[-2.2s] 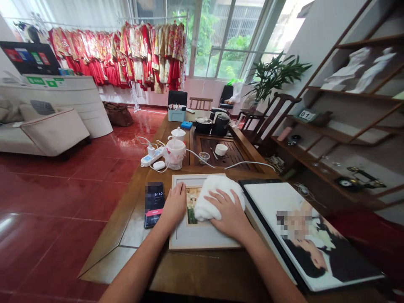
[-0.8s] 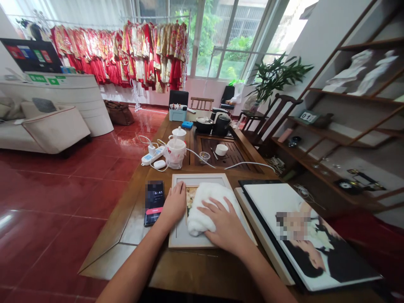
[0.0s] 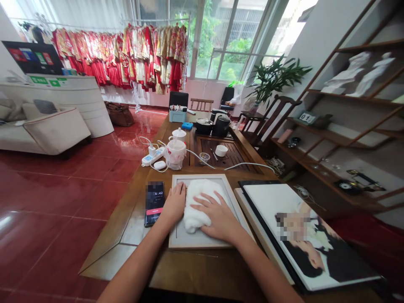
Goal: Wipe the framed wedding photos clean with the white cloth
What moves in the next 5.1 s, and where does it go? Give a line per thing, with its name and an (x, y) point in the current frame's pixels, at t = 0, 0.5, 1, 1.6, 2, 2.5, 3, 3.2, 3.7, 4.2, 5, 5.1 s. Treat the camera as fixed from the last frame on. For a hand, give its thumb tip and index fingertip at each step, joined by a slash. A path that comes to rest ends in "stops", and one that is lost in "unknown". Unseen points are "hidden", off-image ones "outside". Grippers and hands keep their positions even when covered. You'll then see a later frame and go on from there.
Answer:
white cloth: (205, 203) (208, 209) (207, 193) (210, 199) (212, 208) (213, 192) (217, 202) (215, 192) (222, 210) (220, 201) (223, 207) (226, 212)
right hand: (200, 227)/(190, 208) (204, 234)/(193, 216) (200, 213)/(193, 195) (204, 220)/(196, 203) (209, 232)/(199, 214) (204, 211)/(199, 194) (211, 225)/(203, 205) (206, 210)/(201, 192) (218, 232)/(207, 213) (213, 221)/(206, 203) (215, 226)/(207, 207) (219, 233)/(209, 213)

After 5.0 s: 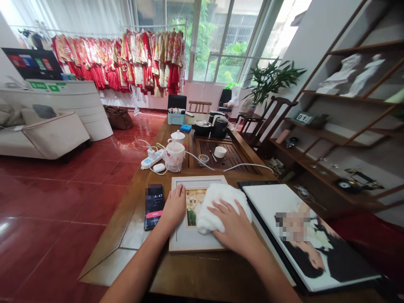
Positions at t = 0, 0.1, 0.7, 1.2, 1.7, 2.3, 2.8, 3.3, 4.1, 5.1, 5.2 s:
white cloth: (222, 208) (225, 213) (220, 205) (217, 195) (219, 202) (221, 210) (215, 198) (210, 196) (207, 196) (211, 212) (210, 205)
right hand: (215, 228)/(207, 209) (218, 235)/(208, 215) (212, 226)/(206, 207) (207, 212)/(202, 194) (211, 222)/(204, 203) (214, 233)/(206, 213) (207, 218)/(200, 200) (201, 214)/(196, 195) (199, 218)/(193, 198) (207, 237)/(197, 218) (205, 227)/(196, 209)

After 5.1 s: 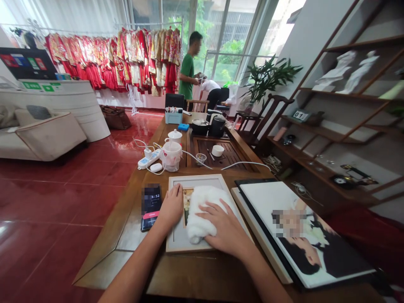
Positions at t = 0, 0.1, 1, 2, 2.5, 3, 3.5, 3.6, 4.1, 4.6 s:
white cloth: (209, 211) (208, 204) (205, 194) (208, 212) (204, 202) (204, 196) (205, 201) (204, 196) (205, 207) (205, 211)
right hand: (205, 237)/(195, 218) (202, 227)/(194, 209) (197, 215)/(191, 197) (206, 238)/(194, 218) (198, 227)/(190, 206) (197, 218)/(190, 198) (198, 223)/(191, 203) (197, 217)/(190, 198) (200, 230)/(191, 210) (201, 237)/(190, 216)

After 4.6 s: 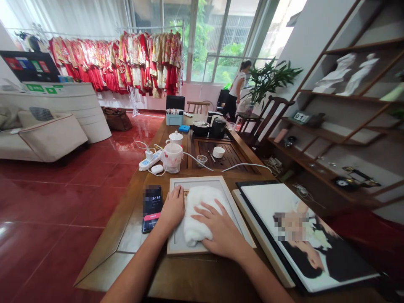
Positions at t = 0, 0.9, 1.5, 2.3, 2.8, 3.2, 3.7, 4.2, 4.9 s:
white cloth: (206, 213) (209, 210) (213, 214) (215, 206) (219, 212) (214, 195) (220, 214) (214, 204) (211, 205)
right hand: (202, 239)/(191, 218) (205, 235)/(195, 215) (207, 240)/(199, 218) (206, 230)/(200, 209) (209, 233)/(203, 214) (204, 212)/(201, 196) (211, 235)/(205, 217) (203, 226)/(200, 206) (202, 230)/(196, 210)

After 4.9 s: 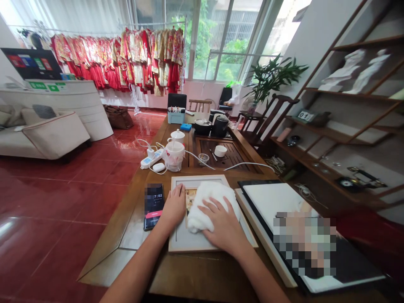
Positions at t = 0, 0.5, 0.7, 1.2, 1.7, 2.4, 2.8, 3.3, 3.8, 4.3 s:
white cloth: (213, 205) (207, 194) (207, 210) (204, 197) (205, 200) (210, 200) (210, 210) (209, 200) (210, 197) (211, 207)
right hand: (204, 229)/(198, 209) (198, 214)/(193, 196) (203, 234)/(194, 214) (196, 218)/(189, 200) (200, 222)/(192, 204) (203, 220)/(196, 202) (206, 235)/(197, 215) (202, 223)/(195, 203) (204, 218)/(196, 200) (207, 231)/(198, 212)

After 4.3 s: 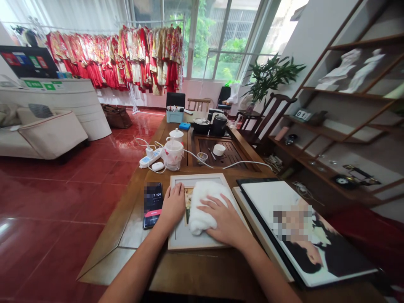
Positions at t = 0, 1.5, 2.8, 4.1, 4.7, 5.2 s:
white cloth: (210, 205) (208, 194) (214, 193) (219, 199) (220, 203) (218, 208)
right hand: (206, 229)/(197, 210) (197, 214)/(194, 198) (204, 210)/(200, 196) (209, 217)/(205, 201) (210, 222)/(206, 205) (208, 231)/(203, 211)

